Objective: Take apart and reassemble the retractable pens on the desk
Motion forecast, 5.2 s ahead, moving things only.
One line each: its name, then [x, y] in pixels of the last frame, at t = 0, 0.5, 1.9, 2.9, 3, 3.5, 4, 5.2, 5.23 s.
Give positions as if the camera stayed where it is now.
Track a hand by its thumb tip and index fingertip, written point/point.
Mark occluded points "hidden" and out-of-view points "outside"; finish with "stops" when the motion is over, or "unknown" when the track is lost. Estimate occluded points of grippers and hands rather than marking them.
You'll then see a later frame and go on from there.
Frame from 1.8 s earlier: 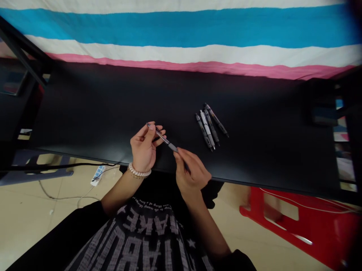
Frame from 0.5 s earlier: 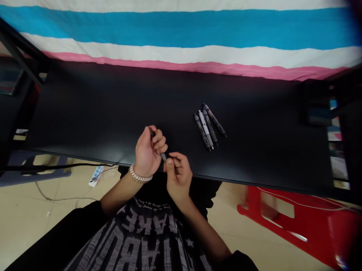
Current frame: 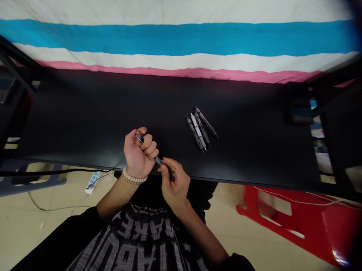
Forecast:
black retractable pen with grey grip: [154, 156] [154, 155] [176, 125] [148, 128] [148, 128] [149, 129] [151, 130] [149, 137] [149, 137]
black retractable pen with grey grip: [195, 134] [195, 134] [179, 128] [153, 127] [153, 127] [154, 129] [155, 129] [154, 137] [154, 137]
white retractable pen: [199, 131] [199, 131] [182, 125] [158, 135] [157, 135] [158, 136] stops
black retractable pen with grey grip: [203, 129] [203, 129] hidden [162, 135] [162, 134] [162, 137] stops
black retractable pen with grey grip: [206, 122] [206, 122] [190, 122] [165, 133] [164, 134] [170, 134] [170, 135] [174, 140] [173, 141]
left hand: [135, 130]/[143, 135] [136, 128]/[145, 137] [169, 145]/[171, 143] [167, 161]/[168, 135] [167, 160]/[168, 135] [167, 161]/[167, 137] [167, 165]/[168, 139] [160, 153]/[158, 136] [157, 149]/[155, 135]
right hand: [164, 165]/[164, 157] [163, 164]/[165, 158] [177, 137]/[184, 121] [166, 150]/[164, 138] [168, 150]/[165, 140] [170, 149]/[167, 146] [171, 148]/[167, 146] [175, 153]/[175, 145] [176, 154]/[176, 146]

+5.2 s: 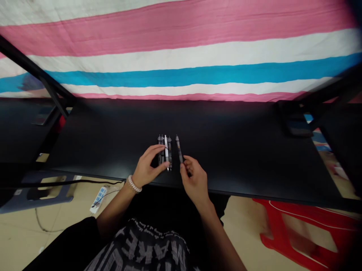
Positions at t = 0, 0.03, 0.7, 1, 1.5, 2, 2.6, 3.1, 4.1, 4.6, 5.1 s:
black retractable pen with grey grip: [170, 152] [170, 152] [170, 152] [170, 152] [170, 152] [170, 152] [170, 152] [170, 152] [170, 152] [174, 152] [168, 165]
black retractable pen with grey grip: [180, 152] [179, 153] [165, 169] [162, 164] [163, 163] [163, 164] [161, 164] [151, 174] [205, 152] [199, 151] [199, 151]
left hand: [168, 164]/[166, 149] [165, 160]/[163, 148] [155, 154]/[156, 153] [147, 148]/[148, 148] [141, 147]/[142, 146] [147, 149]/[148, 149] [146, 149]/[147, 149] [134, 148]/[142, 152] [147, 153]/[148, 152] [146, 152]/[147, 151] [161, 151]/[164, 147]
right hand: [182, 165]/[181, 157] [182, 166]/[182, 159] [176, 182]/[169, 176] [174, 174]/[172, 169] [177, 174]/[175, 169] [174, 173]/[170, 170] [171, 172]/[168, 172] [159, 183]/[155, 185] [199, 163]/[202, 156] [176, 164]/[175, 165] [174, 177]/[169, 174]

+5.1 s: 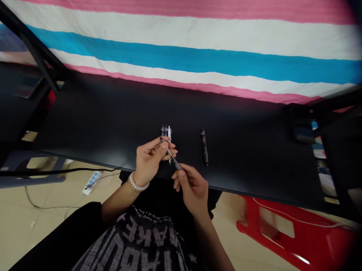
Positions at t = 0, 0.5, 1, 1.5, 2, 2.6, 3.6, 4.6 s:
white retractable pen: [170, 136] [170, 136] [170, 136] [170, 136] [170, 136] [170, 136] [180, 143] [170, 151]
black retractable pen with grey grip: [174, 159] [171, 156] [168, 153] [168, 154] [169, 155] [162, 163] [198, 148] [198, 148]
left hand: [168, 144]/[171, 139] [161, 137]/[159, 134] [153, 134]/[152, 131] [159, 137]/[157, 133] [160, 138]/[160, 135] [152, 134]/[159, 140] [163, 146]/[164, 144] [157, 134]/[157, 131]
right hand: [178, 172]/[173, 168] [178, 167]/[180, 162] [180, 167]/[180, 162] [176, 167]/[178, 159] [177, 166]/[173, 169] [168, 175]/[163, 177] [176, 159]/[173, 161] [179, 167]/[179, 158]

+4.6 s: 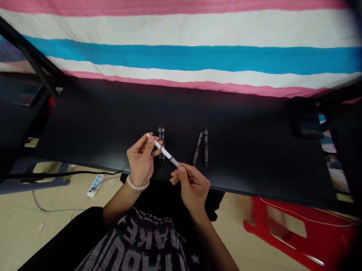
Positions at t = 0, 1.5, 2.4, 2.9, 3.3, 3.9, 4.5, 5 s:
black retractable pen with grey grip: [163, 140] [163, 140] [163, 140] [163, 140] [163, 140] [162, 142] [157, 156] [165, 159]
white retractable pen: [166, 154] [165, 155] [164, 156] [155, 165] [179, 152] [194, 147] stops
left hand: [153, 136]/[153, 133] [152, 136]/[152, 134] [153, 137]/[153, 135] [142, 136]/[149, 140] [157, 137]/[166, 128] [157, 152]/[163, 146] [156, 141]/[158, 134] [159, 138]/[157, 136]
right hand: [177, 169]/[177, 160] [175, 169]/[177, 159] [174, 169]/[170, 168] [160, 177]/[158, 174] [178, 169]/[179, 166] [161, 157]/[159, 155] [164, 173]/[162, 167] [172, 170]/[164, 166]

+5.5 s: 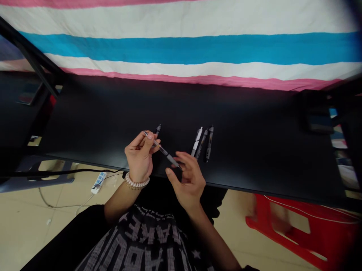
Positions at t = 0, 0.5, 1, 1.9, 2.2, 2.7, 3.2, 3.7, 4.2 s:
black retractable pen with grey grip: [164, 151] [165, 153] [166, 153] [172, 158] [174, 162] [167, 157] [163, 157] [171, 162] [172, 161]
left hand: [153, 133]/[152, 133] [144, 129]/[143, 128] [148, 131]/[148, 132] [158, 138]/[157, 136] [169, 143]/[168, 140] [174, 146]/[173, 141] [174, 147]/[174, 142] [174, 147]/[175, 140] [175, 146]/[175, 138]
right hand: [172, 166]/[173, 159] [175, 168]/[175, 163] [177, 166]/[176, 163] [179, 165]/[176, 160] [186, 163]/[189, 159] [187, 159]/[189, 160] [182, 159]/[182, 160] [184, 162]/[187, 161] [186, 164]/[188, 160]

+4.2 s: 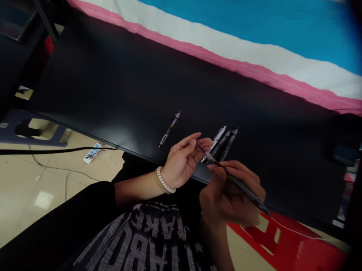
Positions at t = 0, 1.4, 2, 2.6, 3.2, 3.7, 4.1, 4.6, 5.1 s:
black retractable pen with grey grip: [170, 129] [170, 129] [170, 129] [170, 129] [170, 129] [170, 129] [170, 129] [173, 122] [182, 144]
black retractable pen with grey grip: [225, 171] [222, 169] [216, 164] [205, 157] [194, 156] [175, 153] [182, 165] [218, 148] [219, 150]
left hand: [196, 140]/[198, 131] [199, 139]/[201, 135] [200, 140]/[198, 135] [196, 136]/[190, 128] [192, 138]/[188, 130] [171, 120]/[185, 129] [176, 128]/[192, 136] [183, 130]/[179, 110] [194, 137]/[188, 125]
right hand: [210, 166]/[219, 165] [218, 165]/[223, 169] [204, 163]/[224, 159] [209, 170]/[213, 165] [200, 170]/[198, 163] [170, 167]/[163, 165] [168, 170]/[162, 165] [205, 158]/[210, 149] [190, 159]/[181, 146]

